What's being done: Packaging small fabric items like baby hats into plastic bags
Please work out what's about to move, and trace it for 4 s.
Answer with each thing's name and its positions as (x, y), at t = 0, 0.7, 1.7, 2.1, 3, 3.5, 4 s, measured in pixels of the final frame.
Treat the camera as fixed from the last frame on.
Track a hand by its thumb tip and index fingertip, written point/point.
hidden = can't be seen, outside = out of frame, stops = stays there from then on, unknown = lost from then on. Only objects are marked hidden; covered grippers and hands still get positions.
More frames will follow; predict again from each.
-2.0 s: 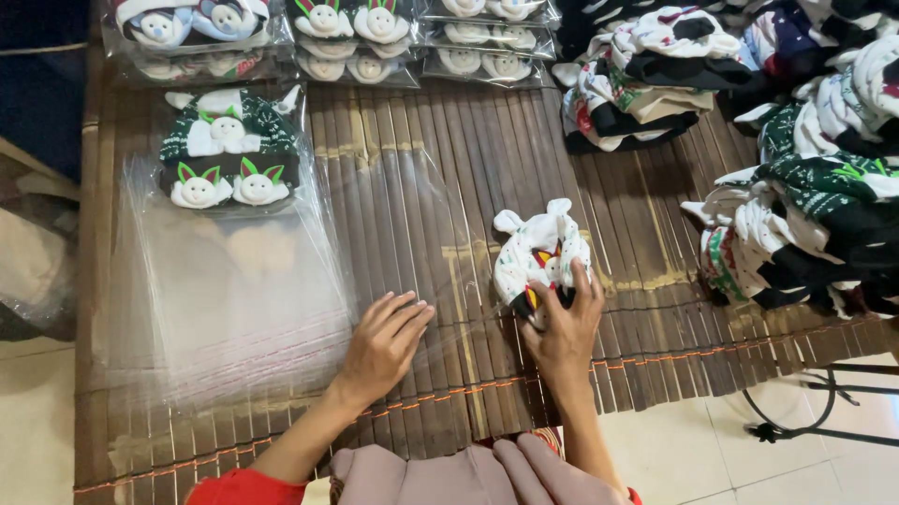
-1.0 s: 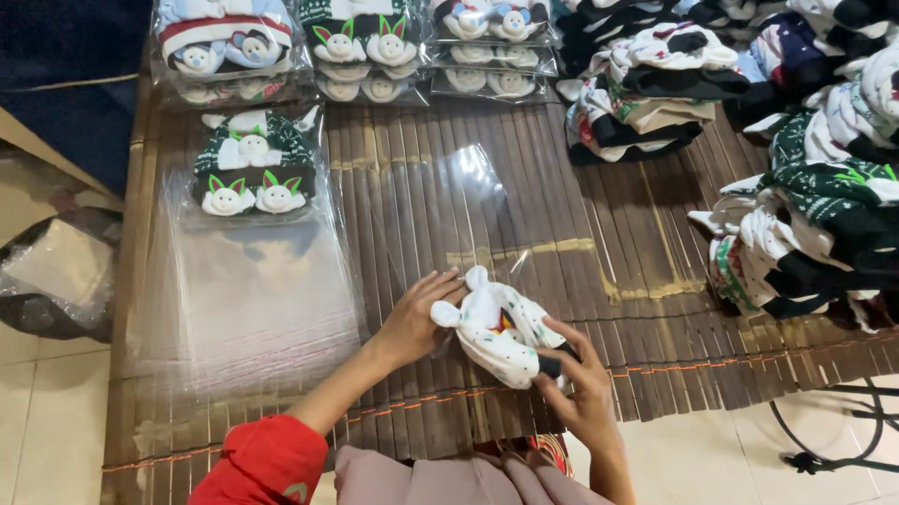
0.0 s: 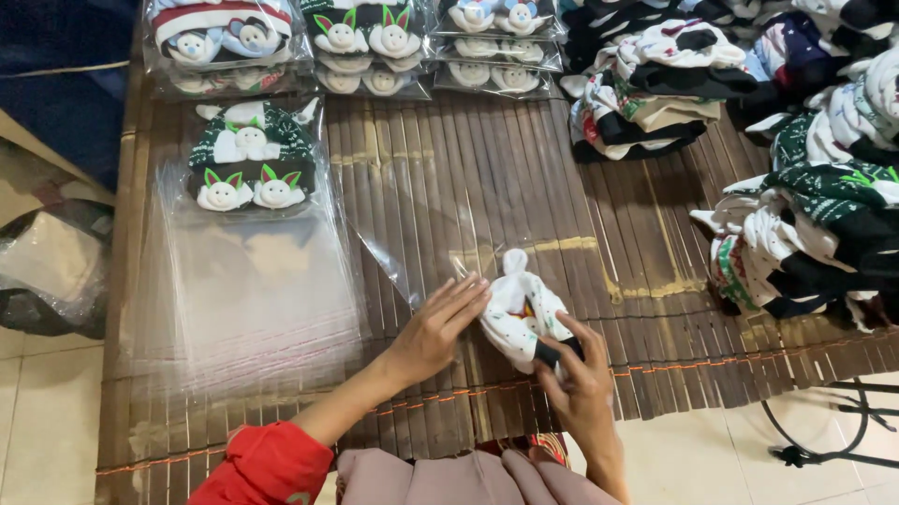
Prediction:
white baby hat set with orange-eared bunnies: (523, 317) (492, 291) (483, 283) (470, 266) (455, 238) (467, 250) (467, 250)
clear plastic bag: (433, 245) (461, 251) (464, 257) (457, 253) (455, 250) (466, 260) (469, 274)
left hand: (454, 322)/(490, 291) (491, 358)/(521, 322) (471, 362)/(506, 328) (465, 360)/(513, 326) (475, 362)/(512, 326) (450, 355)/(475, 309) (403, 365)/(459, 329)
right hand: (536, 367)/(539, 342) (501, 354)/(515, 315) (495, 359)/(499, 334) (487, 329)/(480, 298) (464, 296)/(455, 262) (507, 332)/(525, 287) (495, 399)/(499, 356)

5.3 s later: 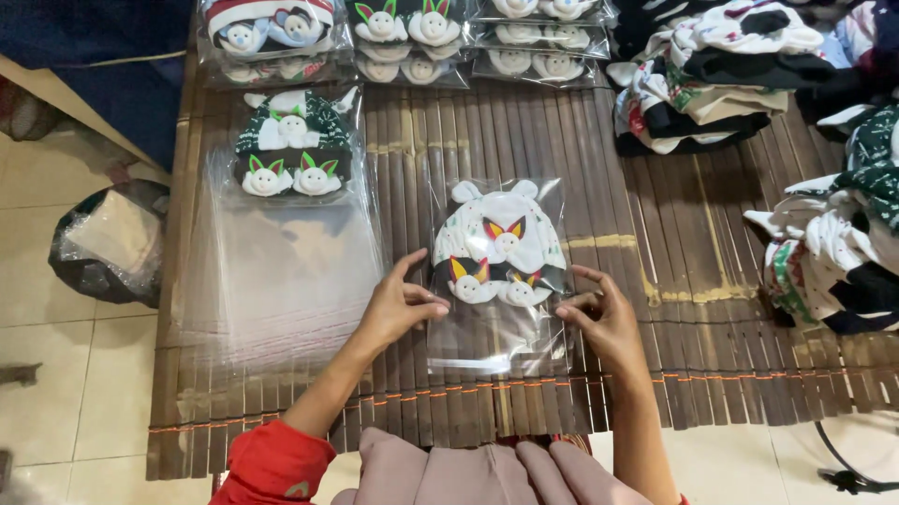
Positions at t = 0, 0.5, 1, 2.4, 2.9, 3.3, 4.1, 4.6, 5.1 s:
white baby hat set with orange-eared bunnies: (499, 245) (505, 240) (495, 232) (301, 126) (300, 127) (311, 118) stops
clear plastic bag: (499, 269) (505, 237) (495, 229) (300, 126) (299, 127) (311, 118) stops
stack of baby hats: (836, 250) (836, 250) (836, 250) (836, 250) (836, 250) (836, 250) (836, 250) outside outside
green patterned baby hat: (874, 203) (874, 203) (874, 203) (874, 203) (874, 203) (874, 203) (874, 203) (874, 203) outside
left hand: (445, 312)/(425, 254) (439, 274)/(437, 245) (433, 265)/(415, 237) (254, 145)/(234, 133) (247, 147)/(233, 137) (250, 154)/(213, 132) (484, 318)/(496, 278) (513, 319)/(529, 289) (733, 265)/(734, 243)
right hand: (560, 314)/(577, 269) (574, 285)/(581, 270) (568, 274)/(571, 267) (361, 142)/(370, 113) (353, 148)/(357, 125) (369, 152)/(375, 125) outside (801, 296)/outside (815, 289)/(877, 295)

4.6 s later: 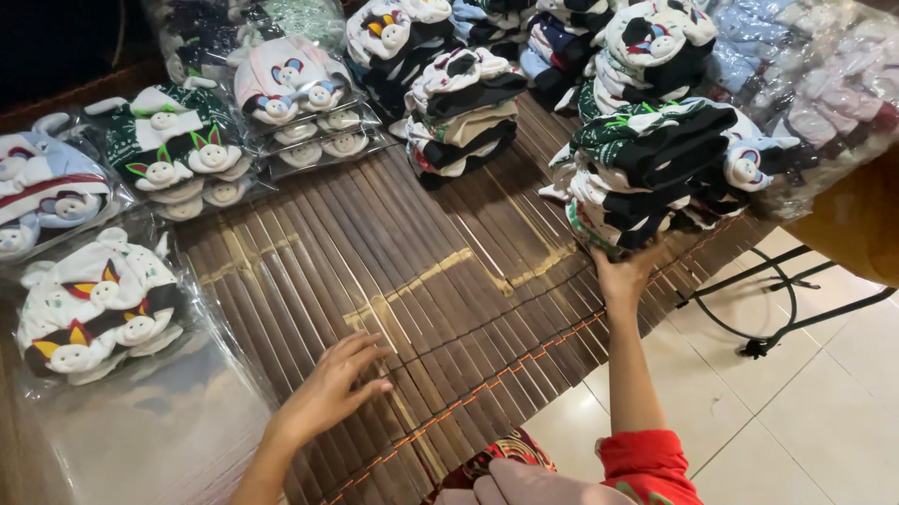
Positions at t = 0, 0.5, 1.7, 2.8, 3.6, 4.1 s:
stack of baby hats: (643, 175) (634, 172) (635, 170) (515, 154) (510, 169) (503, 180)
green patterned baby hat: (657, 140) (648, 136) (659, 131) (528, 113) (522, 126) (543, 109)
left hand: (388, 388)/(392, 353) (542, 252)/(536, 234) (634, 172)/(621, 118) (535, 178)/(505, 126) (528, 210)/(501, 188) (502, 135)/(530, 122)
right hand: (596, 251)/(660, 239) (602, 241)/(637, 226) (586, 248)/(628, 227) (532, 244)/(531, 235) (544, 163)/(524, 121) (571, 141)/(574, 108)

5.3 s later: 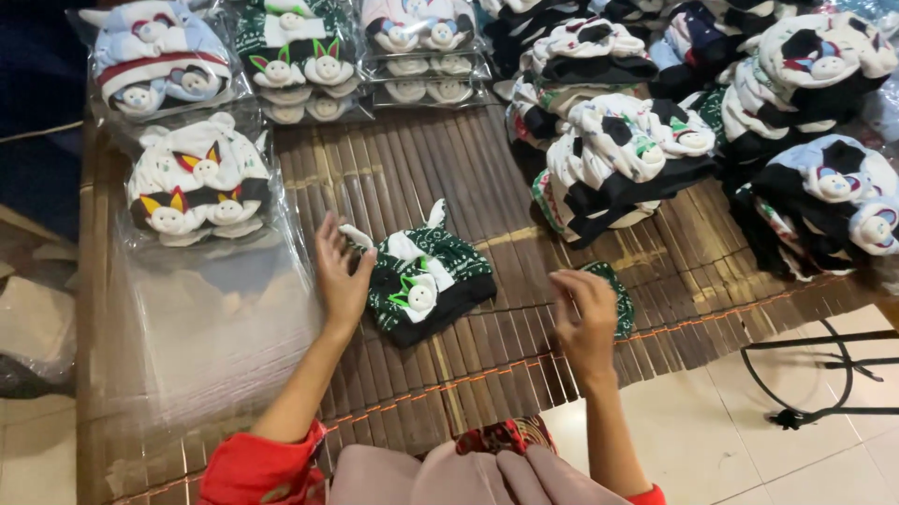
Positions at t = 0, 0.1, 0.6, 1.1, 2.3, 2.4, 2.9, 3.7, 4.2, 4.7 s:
green bunny bootie: (607, 288) (589, 287) (594, 307) (457, 285) (452, 290) (449, 290) hidden hidden hidden (453, 299)
left hand: (379, 253)/(332, 215) (385, 258)/(346, 217) (443, 332)/(439, 275) (433, 324)/(441, 272) (446, 283)/(443, 281) (448, 279)/(443, 276) (463, 269)/(457, 273) (468, 287)/(460, 294) (423, 341)/(431, 288) (425, 339)/(402, 279)
right hand: (554, 291)/(550, 276) (583, 290)/(591, 272) (584, 312)/(614, 285) (481, 309)/(485, 311) (454, 312)/(454, 309) (455, 313)/(451, 307) (448, 314)/(443, 310) (461, 313)/(459, 311) (491, 335)/(471, 316) (423, 319)/(400, 294)

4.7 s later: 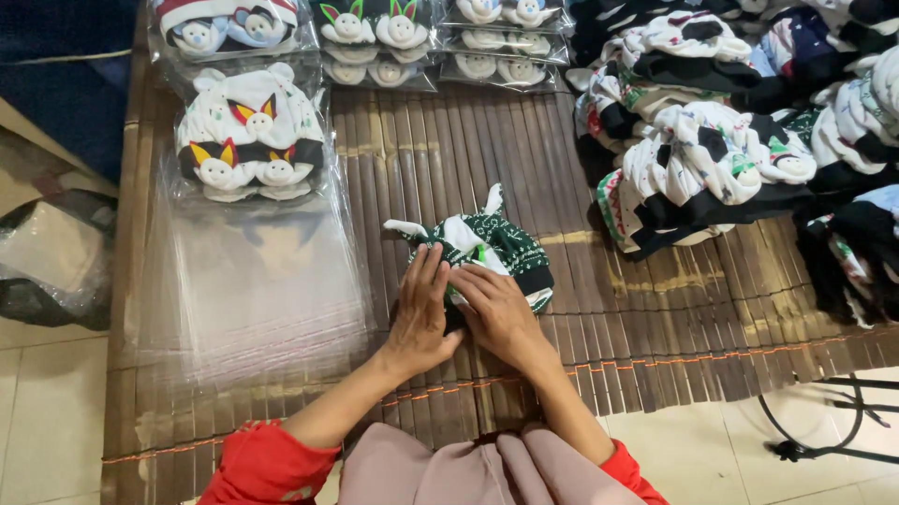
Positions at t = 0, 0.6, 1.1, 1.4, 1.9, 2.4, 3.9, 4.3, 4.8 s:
green bunny bootie: (538, 297) (538, 297) (538, 297) (538, 297) (538, 297) (505, 311) (514, 307) (515, 306) (506, 308)
green bunny bootie: hidden (539, 279) (466, 313) (468, 316) (471, 322) (456, 319) hidden hidden hidden
left hand: (458, 322)/(450, 261) (457, 308)/(476, 301) (449, 303)/(475, 276) (466, 309)/(488, 292) (465, 318)/(480, 295) (465, 343)/(453, 311) (495, 301)/(490, 295) (494, 303)/(490, 286) (488, 311)/(486, 287)
right hand: (463, 304)/(444, 275) (529, 303)/(554, 287) (467, 336)/(457, 311) (462, 340)/(457, 315) (543, 294)/(545, 273) (525, 306)/(532, 295) (523, 297)/(520, 283) (523, 295)/(519, 286) (513, 296)/(517, 289)

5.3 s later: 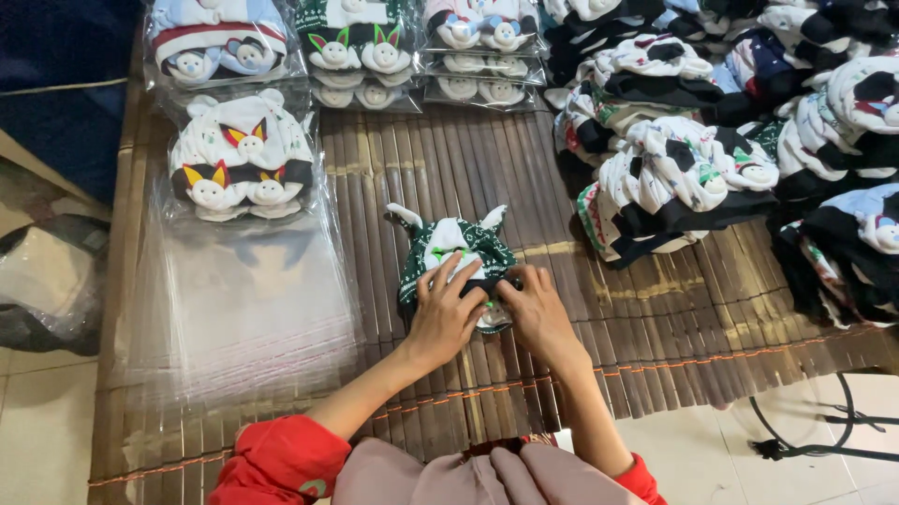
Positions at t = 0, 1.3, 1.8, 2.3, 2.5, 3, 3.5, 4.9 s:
left hand: (490, 308)/(480, 301) (477, 300)/(485, 294) (499, 324)/(502, 309) (498, 329)/(498, 325) (503, 330)/(497, 330) (508, 339)/(503, 342) (444, 311)/(441, 308) (419, 322)/(425, 320)
right hand: (506, 302)/(503, 296) (511, 307)/(500, 297) (502, 305)/(510, 280) (510, 293)/(518, 274) (515, 296)/(520, 278) (496, 300)/(511, 277) (481, 300)/(494, 285) (444, 322)/(453, 309)

